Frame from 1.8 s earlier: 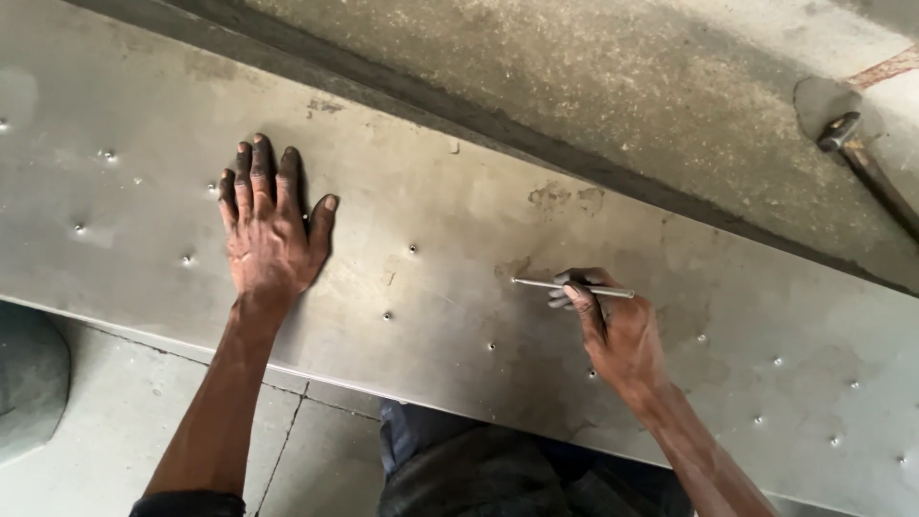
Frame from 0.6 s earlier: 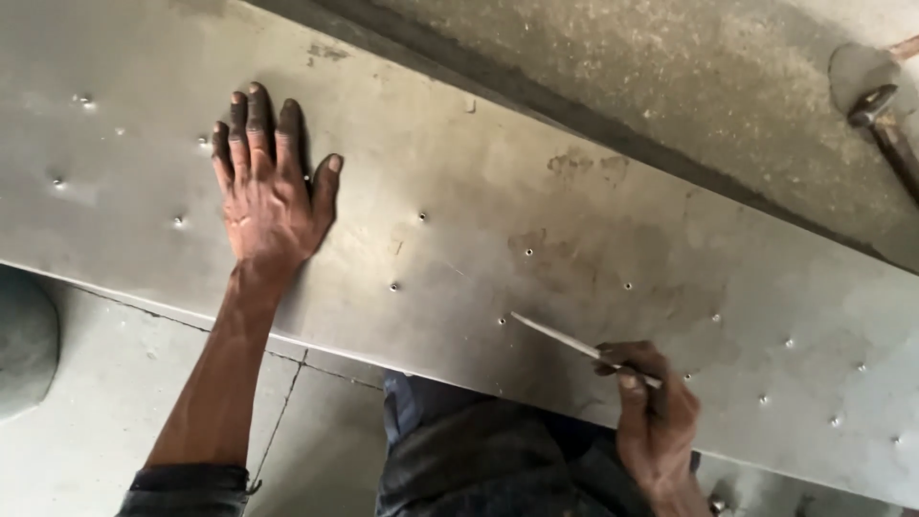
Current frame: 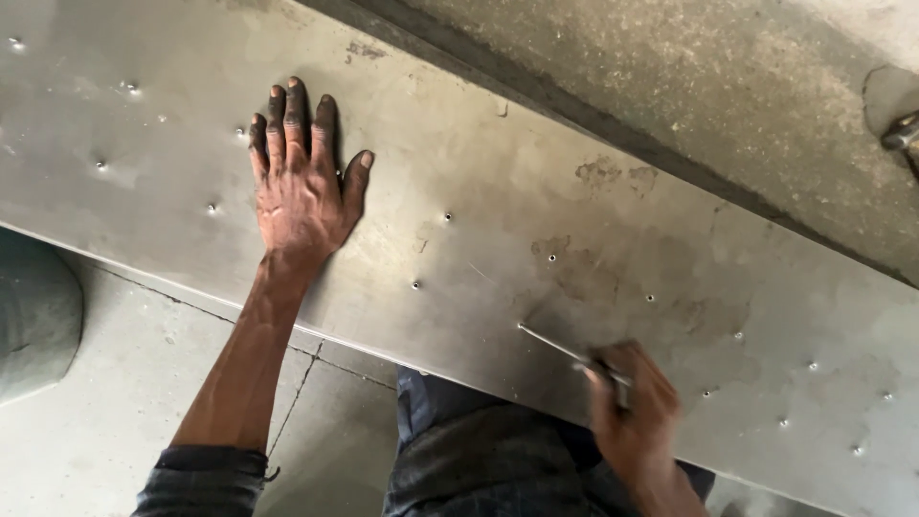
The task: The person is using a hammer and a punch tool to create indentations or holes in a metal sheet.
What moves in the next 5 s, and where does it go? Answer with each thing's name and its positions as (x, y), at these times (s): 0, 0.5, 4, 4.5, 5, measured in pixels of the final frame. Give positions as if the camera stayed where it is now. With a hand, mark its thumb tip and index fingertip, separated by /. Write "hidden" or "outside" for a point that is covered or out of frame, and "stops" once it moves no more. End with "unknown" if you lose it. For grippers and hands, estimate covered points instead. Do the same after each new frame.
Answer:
thin steel punch: (576, 355) (566, 353) (569, 287) (459, 346) (623, 304)
long perforated metal sheet: (508, 269) (508, 269) hidden (557, 239) (562, 241)
left hand: (368, 156)/(324, 101) (330, 142)/(312, 110) unknown
right hand: (579, 357)/(588, 352) (543, 375)/(537, 366) (600, 290)/(591, 288) (441, 397)/(425, 375) (600, 332)/(590, 305)

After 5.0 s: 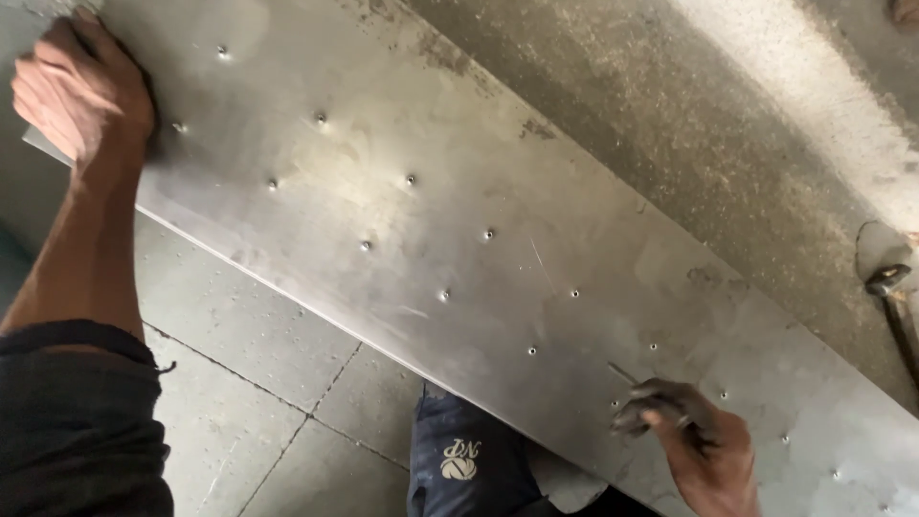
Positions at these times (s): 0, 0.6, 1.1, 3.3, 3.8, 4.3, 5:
thin steel punch: (659, 402) (611, 386) (598, 320) (687, 230) (545, 278) (502, 325) (505, 249)
long perforated metal sheet: (617, 330) (629, 331) (621, 325) hidden (560, 311) (551, 308) (543, 308)
left hand: (83, 26)/(76, 44) (99, 25)/(77, 51) (64, 2)/(45, 33) unknown
right hand: (632, 423)/(624, 394) (629, 393)/(609, 391) (608, 334)/(597, 308) (724, 226)/(699, 228) (572, 267)/(555, 270) (498, 334)/(490, 320) (519, 253)/(503, 256)

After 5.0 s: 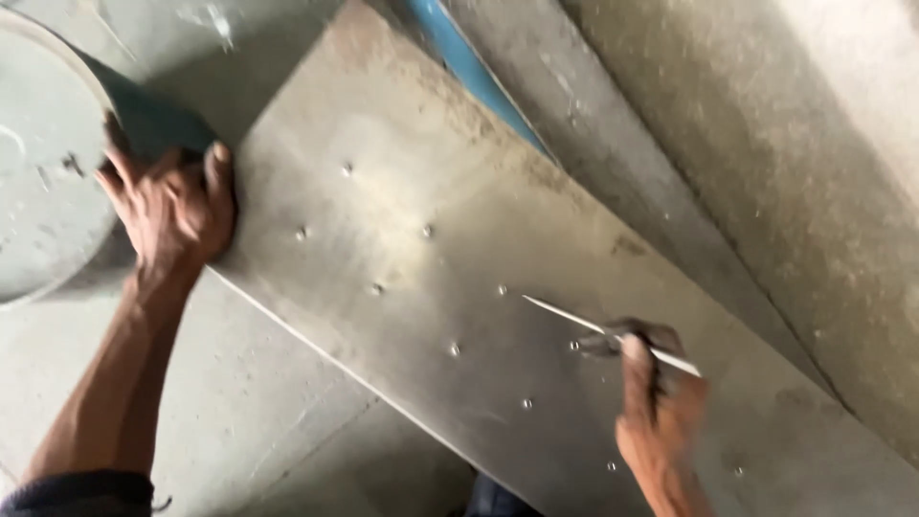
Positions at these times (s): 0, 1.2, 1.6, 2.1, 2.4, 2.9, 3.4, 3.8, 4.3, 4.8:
thin steel punch: (613, 335) (567, 301) (575, 308) (470, 291) (581, 253) (508, 364) (510, 369) (513, 449) (592, 439) (577, 442)
long perforated metal sheet: (617, 395) (606, 381) (607, 381) (615, 376) (606, 386) (577, 390) (580, 387) (595, 400) (619, 397) (622, 392)
left hand: (212, 156)/(193, 167) (214, 189)/(189, 211) (207, 199)/(186, 212) (210, 188)/(192, 205) (214, 186)/(197, 201) (208, 163)/(194, 192) (230, 164)/(212, 195) (234, 164)/(213, 188) (230, 160)/(208, 191) (233, 158)/(214, 186)
right hand: (628, 343)/(607, 339) (575, 293)/(569, 300) (572, 304)/(567, 304) (454, 292)/(458, 283) (593, 260)/(583, 279) (506, 360)/(503, 360) (478, 408)/(475, 406) (536, 424)/(526, 424) (593, 436)/(586, 430) (578, 435)/(571, 431)

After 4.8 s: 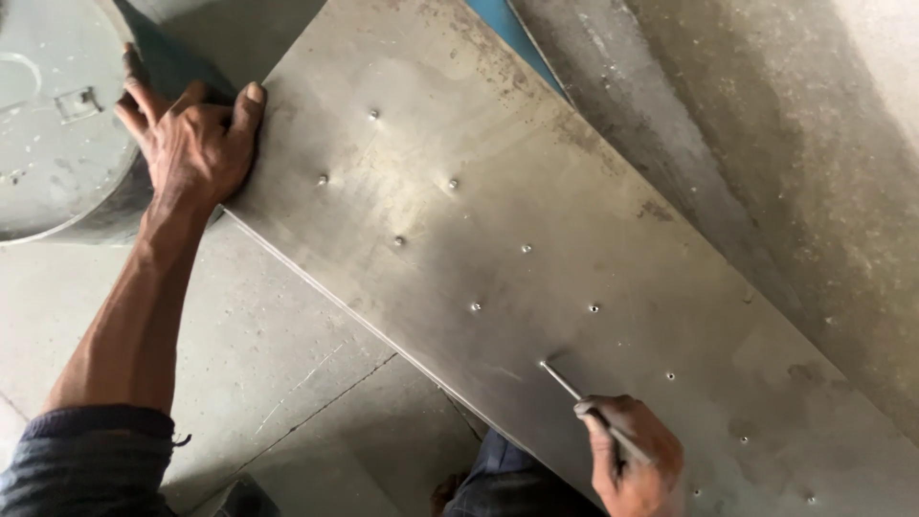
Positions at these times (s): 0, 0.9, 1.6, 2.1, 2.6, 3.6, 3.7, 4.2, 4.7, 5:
thin steel punch: (595, 412) (602, 396) (494, 197) (487, 188) (388, 317) (458, 240) (454, 245) (411, 235) (434, 313) (395, 310)
long perforated metal sheet: (653, 362) (516, 295) stops
left hand: (256, 97)/(234, 128) (164, 143)/(101, 131) (370, 302)/(343, 288) (369, 295)/(343, 280) (367, 294)/(330, 281) (371, 280)/(352, 269) (370, 282)/(355, 276) (371, 281)/(345, 270) (368, 277)/(343, 261) (374, 292)/(353, 276)
right hand: (596, 405)/(589, 401) (598, 412)/(594, 408) (485, 182)/(485, 190) (473, 186)/(475, 183) (402, 246)/(408, 237) (479, 233)/(476, 242) (471, 233)/(468, 240) (416, 222)/(425, 231) (460, 326)/(444, 342) (373, 342)/(388, 332)

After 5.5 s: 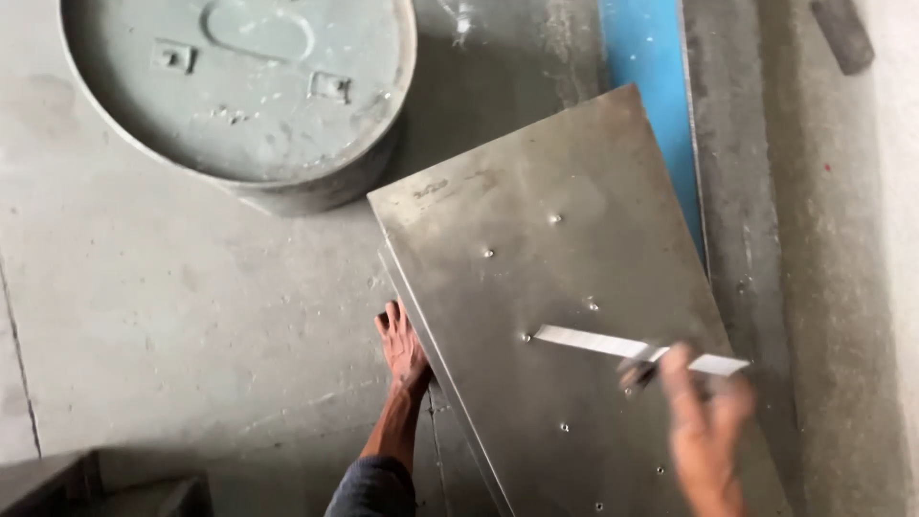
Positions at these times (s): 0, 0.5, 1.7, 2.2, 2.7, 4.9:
thin steel punch: (640, 350) (648, 224) (592, 278) (580, 221) (520, 221) outside
long perforated metal sheet: (629, 428) (629, 428) (629, 428) (629, 428) (629, 428) outside
right hand: (673, 354)/(645, 367) (670, 205)/(648, 221) (589, 275)/(597, 277) (594, 201)/(574, 224) (487, 218)/(489, 219) outside

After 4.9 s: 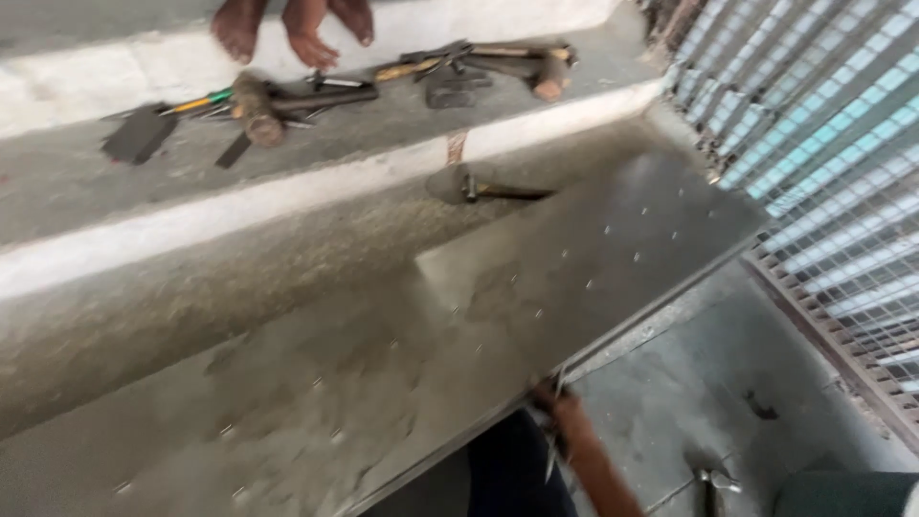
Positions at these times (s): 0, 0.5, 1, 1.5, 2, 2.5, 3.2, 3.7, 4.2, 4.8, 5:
thin steel punch: (554, 428) (599, 496) hidden hidden hidden hidden hidden hidden hidden hidden hidden
long perforated metal sheet: (366, 371) (400, 363) stops
shiny-headed hammer with wooden handle: (714, 497) (714, 497) outside (766, 432) (763, 234) (788, 208) (736, 251) (835, 235) (737, 256) (713, 277) (715, 273)
right hand: (535, 381)/(534, 388) (587, 436)/(575, 436) outside (750, 462)/(756, 472) (760, 272)/(778, 267) (754, 266)/(770, 268) (739, 288)/(751, 292) (762, 297)/(764, 304) (729, 305)/(738, 309) (710, 325)/(726, 319) (728, 324)/(741, 319)

